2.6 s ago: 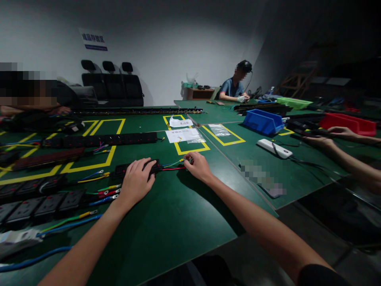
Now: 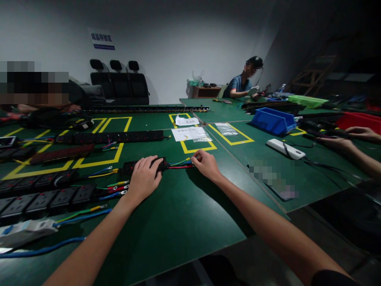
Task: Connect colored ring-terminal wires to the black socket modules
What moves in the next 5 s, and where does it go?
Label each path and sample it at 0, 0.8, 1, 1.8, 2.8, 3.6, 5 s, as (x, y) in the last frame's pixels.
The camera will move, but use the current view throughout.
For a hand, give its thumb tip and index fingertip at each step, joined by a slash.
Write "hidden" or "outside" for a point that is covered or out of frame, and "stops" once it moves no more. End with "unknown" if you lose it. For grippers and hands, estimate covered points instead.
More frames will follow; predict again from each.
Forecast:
right hand: (193, 158)/(194, 159) (194, 158)/(192, 159) (195, 159)/(190, 157) (194, 167)/(186, 149) (194, 160)/(188, 153) (193, 158)/(186, 152) (196, 159)/(189, 154)

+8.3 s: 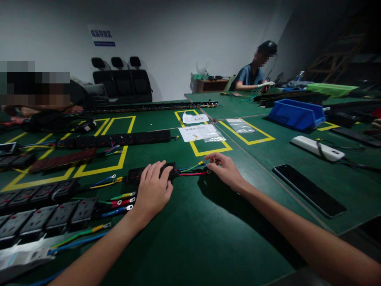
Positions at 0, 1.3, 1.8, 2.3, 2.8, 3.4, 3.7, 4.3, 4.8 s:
right hand: (209, 165)/(204, 160) (212, 156)/(207, 164) (211, 155)/(207, 167) (210, 155)/(210, 171) (213, 154)/(208, 165) (212, 153)/(211, 172) (215, 151)/(209, 162) (213, 152)/(208, 164) (208, 160)/(210, 173)

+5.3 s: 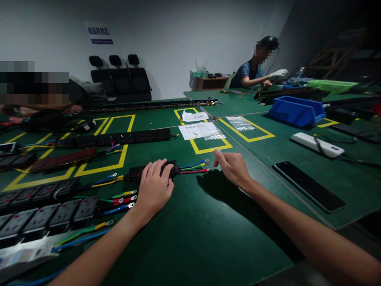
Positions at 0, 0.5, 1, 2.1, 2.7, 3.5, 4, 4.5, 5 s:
right hand: (214, 150)/(214, 168) (213, 150)/(209, 162) (211, 152)/(210, 170) (213, 150)/(211, 164) (215, 148)/(212, 164) (213, 150)/(213, 169) (214, 148)/(212, 165) (213, 149)/(211, 167) (212, 150)/(213, 169)

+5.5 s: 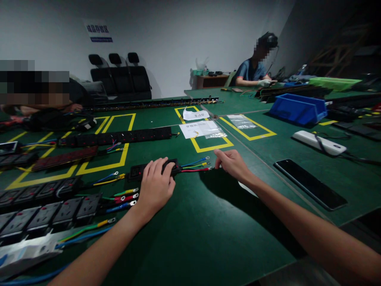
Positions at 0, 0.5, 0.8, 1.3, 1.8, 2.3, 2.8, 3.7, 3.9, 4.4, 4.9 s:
right hand: (213, 149)/(215, 168) (215, 148)/(215, 165) (210, 155)/(215, 172) (207, 157)/(210, 174) (213, 148)/(212, 163) (214, 150)/(212, 165) (215, 150)/(213, 164) (213, 151)/(214, 168) (216, 148)/(214, 164) (215, 149)/(215, 166) (208, 162)/(207, 156)

